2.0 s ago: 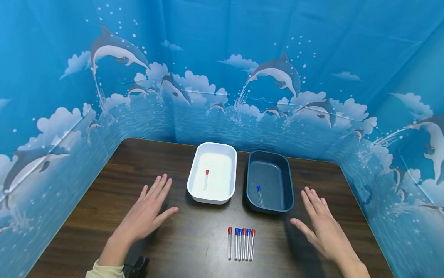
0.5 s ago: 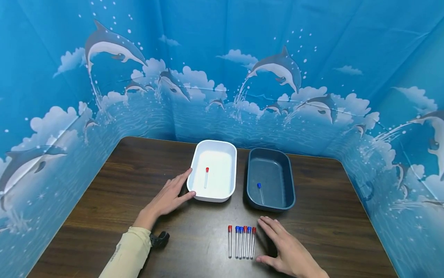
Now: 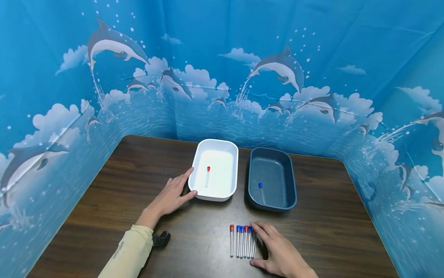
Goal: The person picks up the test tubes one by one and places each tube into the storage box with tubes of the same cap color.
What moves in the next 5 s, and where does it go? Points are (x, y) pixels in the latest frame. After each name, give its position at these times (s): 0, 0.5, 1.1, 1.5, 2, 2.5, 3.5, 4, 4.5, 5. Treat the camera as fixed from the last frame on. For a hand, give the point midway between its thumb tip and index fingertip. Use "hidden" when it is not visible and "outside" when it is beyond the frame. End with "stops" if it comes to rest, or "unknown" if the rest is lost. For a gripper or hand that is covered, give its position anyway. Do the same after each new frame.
red-capped test tube: (255, 242) (255, 243) (258, 240) (258, 222) (248, 197) (235, 182) (215, 178) (213, 177) stops
right hand: (244, 242) (244, 243) (250, 238) (249, 221) (240, 196) (227, 183) (208, 178) (204, 178) (203, 177) (201, 179)

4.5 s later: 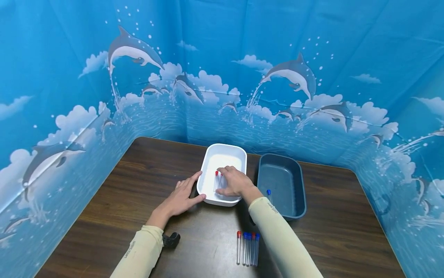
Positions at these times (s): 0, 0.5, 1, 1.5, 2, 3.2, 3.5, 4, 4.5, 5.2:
right hand: (211, 181) (210, 182) (210, 183) (210, 182) (210, 182) (225, 183) (232, 197) (239, 227) (241, 240) (241, 247)

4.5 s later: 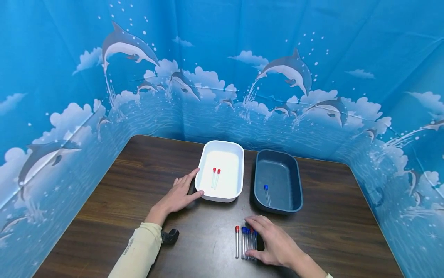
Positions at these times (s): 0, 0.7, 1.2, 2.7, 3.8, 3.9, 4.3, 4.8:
red-capped test tube: (251, 243) (251, 243) (251, 243) (253, 234) (245, 181) (244, 179) (235, 172) (227, 170)
right hand: (240, 235) (240, 241) (239, 242) (243, 233) (237, 181) (235, 178) (227, 173) (220, 171)

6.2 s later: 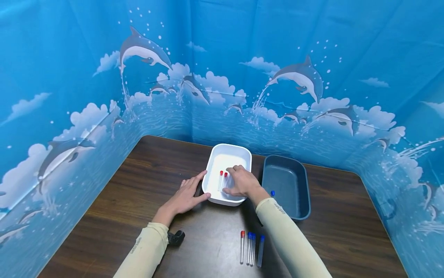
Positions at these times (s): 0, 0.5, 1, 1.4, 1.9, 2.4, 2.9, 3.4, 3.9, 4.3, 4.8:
right hand: (219, 181) (218, 182) (217, 183) (217, 184) (217, 184) (217, 183) (218, 181) (220, 182) (224, 184) (225, 190) (228, 199)

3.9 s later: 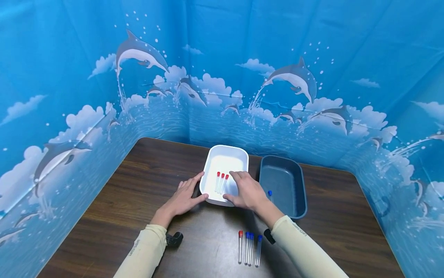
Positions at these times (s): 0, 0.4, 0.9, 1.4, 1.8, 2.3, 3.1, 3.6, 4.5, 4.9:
right hand: (221, 184) (222, 190) (226, 199) (228, 208) (229, 219) (231, 231) (228, 245) stops

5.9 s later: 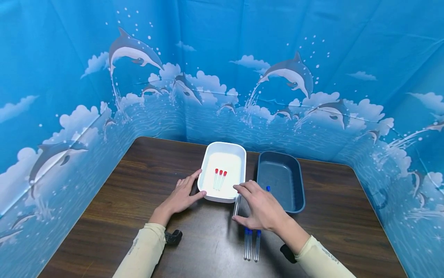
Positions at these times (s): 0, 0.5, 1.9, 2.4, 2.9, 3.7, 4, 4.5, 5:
red-capped test tube: (237, 205) (236, 195) (229, 177) (226, 175) (226, 175) (225, 179) stops
right hand: (228, 202) (227, 193) (221, 177) (219, 174) (219, 175) (217, 178) stops

